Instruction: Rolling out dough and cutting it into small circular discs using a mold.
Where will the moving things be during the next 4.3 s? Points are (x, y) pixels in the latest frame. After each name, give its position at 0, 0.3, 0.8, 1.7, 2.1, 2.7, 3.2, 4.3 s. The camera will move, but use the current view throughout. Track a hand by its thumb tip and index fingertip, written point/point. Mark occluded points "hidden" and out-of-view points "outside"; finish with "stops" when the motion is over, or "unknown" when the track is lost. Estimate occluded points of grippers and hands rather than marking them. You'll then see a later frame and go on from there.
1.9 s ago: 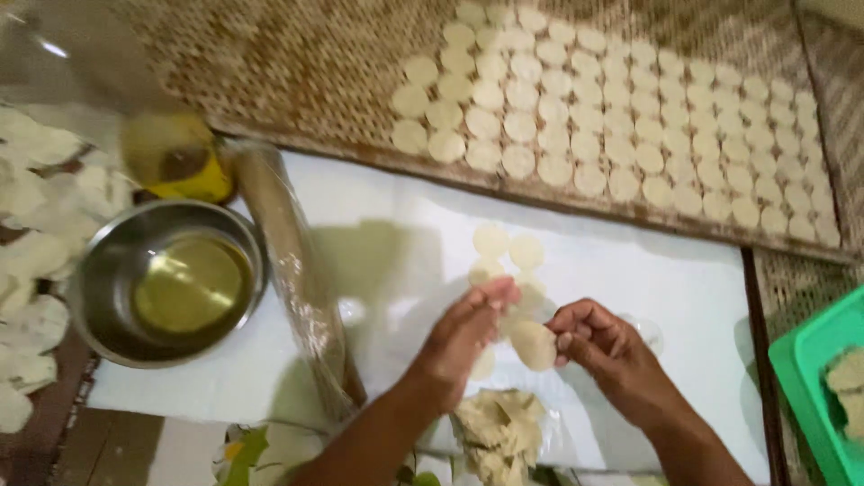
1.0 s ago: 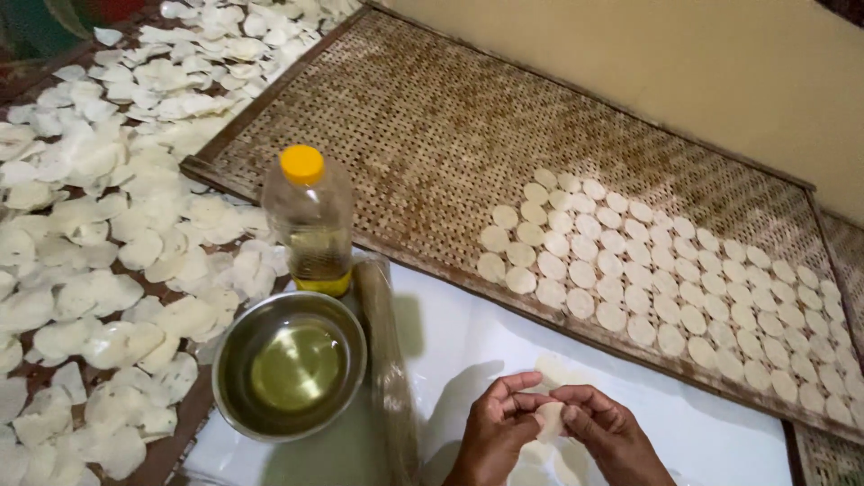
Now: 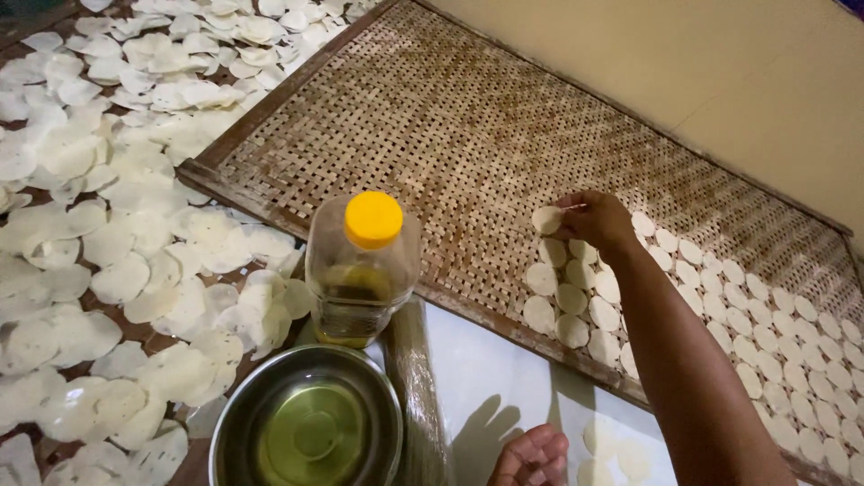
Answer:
round dough disc: hidden hidden hidden outside outside outside outside (634, 435)
left hand: (540, 460)/(541, 436) (543, 469)/(542, 439) (549, 474)/(545, 444) (538, 460)/(535, 437) (561, 466)/(550, 438) (567, 477)/(559, 448) outside/(594, 466) (564, 475)/(554, 442)
right hand: (563, 217)/(561, 207) (567, 225)/(566, 214) (564, 222)/(562, 215) outside outside outside outside (655, 427)/(632, 431)

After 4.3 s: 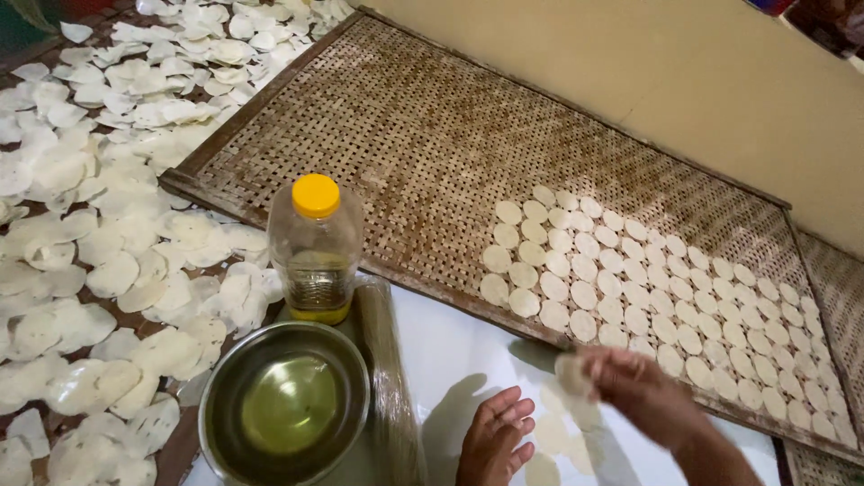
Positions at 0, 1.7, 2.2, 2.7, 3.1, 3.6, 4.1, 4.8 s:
round dough disc: (574, 375) (507, 195) stops
right hand: (592, 367)/(575, 375) (521, 196)/(519, 180) (519, 196)/(518, 186) (566, 195)/(564, 198) (664, 407)/(653, 417) (612, 454)/(608, 447) (576, 429)/(587, 427) (607, 406)/(606, 406)

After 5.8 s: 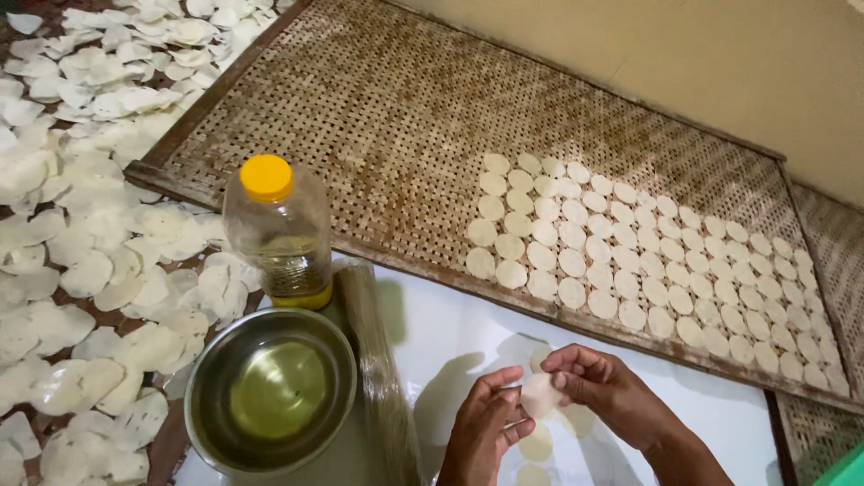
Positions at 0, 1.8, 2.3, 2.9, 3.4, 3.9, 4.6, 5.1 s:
round dough disc: (540, 396) (501, 145) (503, 139) (501, 147) stops
round dough disc: (543, 359) (543, 359) (543, 359) (543, 359) (543, 359) (543, 379) (566, 316) (406, 226)
right hand: (560, 373)/(546, 372) (520, 142)/(517, 138) (520, 146)/(520, 132) (608, 235)/(598, 236) (583, 384)/(584, 379) (535, 379)/(545, 375) (591, 317)/(584, 317) (430, 222)/(429, 219)

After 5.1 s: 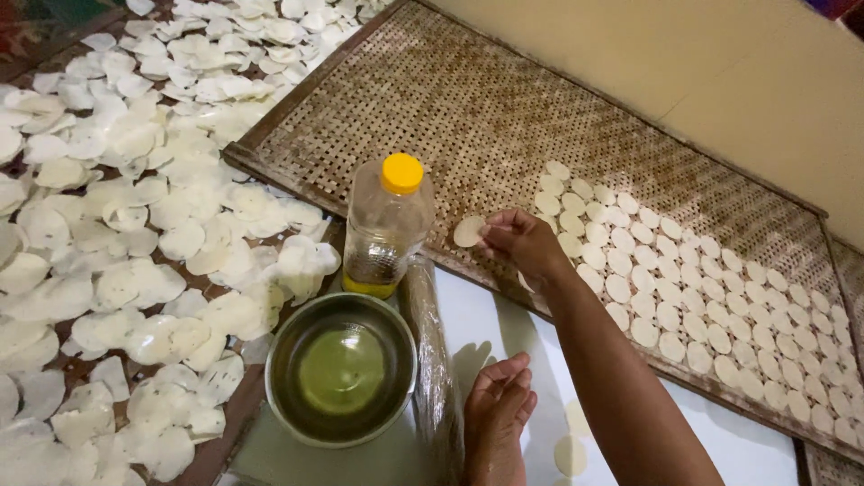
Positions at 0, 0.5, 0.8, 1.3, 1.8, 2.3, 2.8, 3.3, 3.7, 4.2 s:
round dough disc: (470, 231) (505, 261) (504, 261) (495, 257) (500, 261) stops
left hand: (529, 375)/(519, 368) (530, 375)/(522, 364) (529, 374)/(523, 364) (529, 372)/(523, 362) (530, 373)/(522, 363) (531, 379)/(522, 367) (515, 379)/(514, 363) (509, 376)/(508, 363) (518, 377)/(516, 357) (525, 383)/(525, 361)
right hand: (494, 230)/(493, 227) (526, 261)/(525, 255) (523, 258)/(522, 252) (514, 256)/(512, 248) (518, 264)/(523, 252) (519, 270)/(524, 261) (560, 270)/(554, 268) (639, 403)/(633, 407) (635, 430)/(620, 403) (618, 434)/(623, 422)

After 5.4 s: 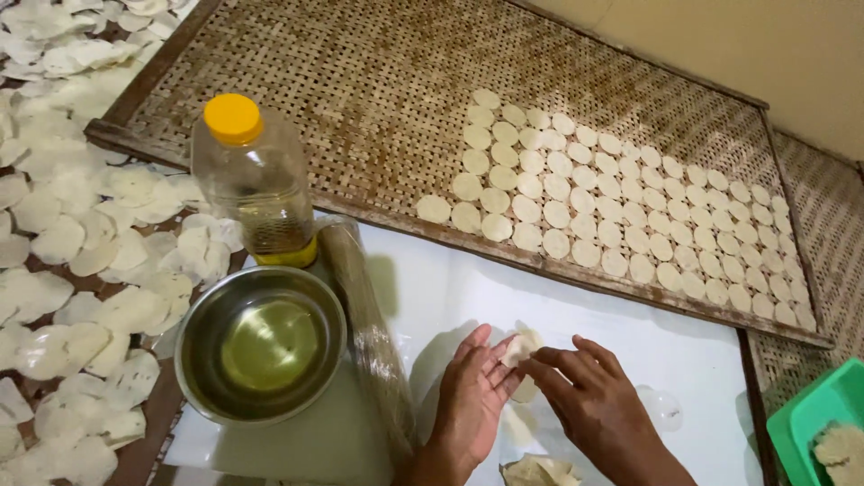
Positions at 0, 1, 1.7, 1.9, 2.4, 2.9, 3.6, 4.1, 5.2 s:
round dough disc: (521, 347) (507, 348) (514, 339) (518, 333) (506, 335) (499, 328) (407, 172) (429, 176) (429, 174)
left hand: (480, 345)/(488, 329) (489, 323)/(492, 293) (464, 316)/(484, 301) (471, 323)/(507, 320) (493, 334)/(502, 319) (477, 318)/(489, 310) (452, 307)/(456, 294) (452, 305)/(455, 292) (421, 303)/(418, 285)
right hand: (548, 388)/(525, 360) (531, 338)/(507, 328) (534, 338)/(523, 328) (543, 327)/(528, 319) (538, 323)/(518, 306) (529, 317)/(520, 317) (428, 162)/(425, 158) (451, 174)/(450, 168) (535, 284)/(532, 282)

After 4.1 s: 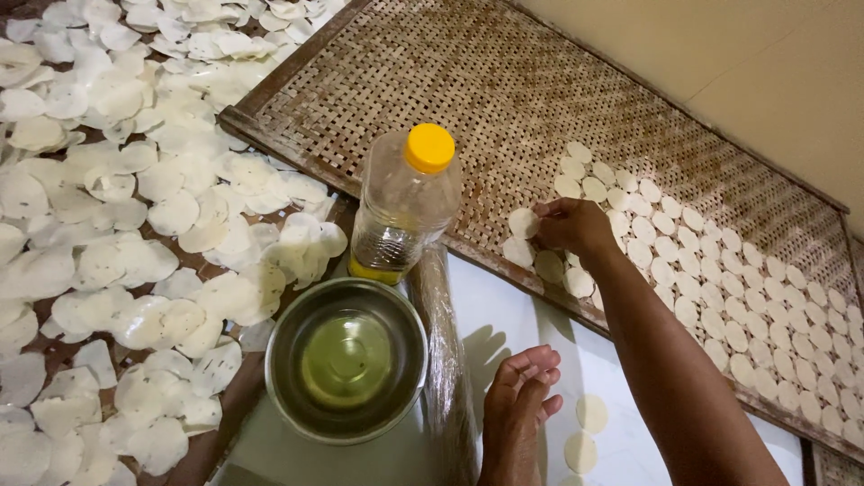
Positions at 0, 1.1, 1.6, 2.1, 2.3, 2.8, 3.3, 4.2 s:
round dough disc: hidden (600, 409) (600, 409) (599, 416) (601, 417) (609, 426) (610, 398) (587, 390)
left hand: (550, 373)/(547, 356) (519, 364)/(515, 342) (531, 371)/(528, 351) (542, 379)/(537, 360) (551, 383)/(546, 366) (560, 416)/(563, 406) (554, 379)/(564, 346) (561, 371)/(554, 335)
right hand: (542, 224)/(541, 217) (618, 361)/(613, 357) (609, 403)/(592, 381) (600, 409)/(600, 396) (609, 415)/(598, 399) (633, 442)/(624, 426) (659, 442)/(645, 414) (617, 387)/(606, 383)

